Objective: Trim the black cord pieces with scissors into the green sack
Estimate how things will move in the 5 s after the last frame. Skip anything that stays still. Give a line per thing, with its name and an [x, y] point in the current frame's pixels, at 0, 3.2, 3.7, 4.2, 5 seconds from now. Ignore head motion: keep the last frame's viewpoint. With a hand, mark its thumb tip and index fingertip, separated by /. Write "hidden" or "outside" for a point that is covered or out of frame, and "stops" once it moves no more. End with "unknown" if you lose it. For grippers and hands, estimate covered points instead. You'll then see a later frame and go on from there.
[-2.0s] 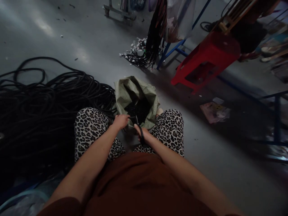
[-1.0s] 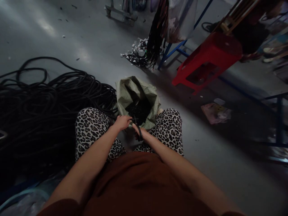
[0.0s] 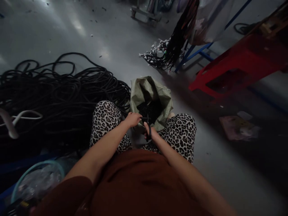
black-handled scissors: [149, 128] [154, 123] [155, 125] [155, 130] [152, 129]
black cord strands: [143, 119] [144, 99] [146, 97] [147, 114] [147, 117]
left hand: [141, 119]/[143, 118] [142, 100]/[143, 97] [143, 100]/[144, 98] [144, 115]/[146, 112] [145, 118]/[147, 116]
right hand: [144, 122]/[143, 131] [149, 119]/[148, 125] [149, 121]/[148, 126] [150, 126]/[150, 131] [147, 126]/[147, 131]

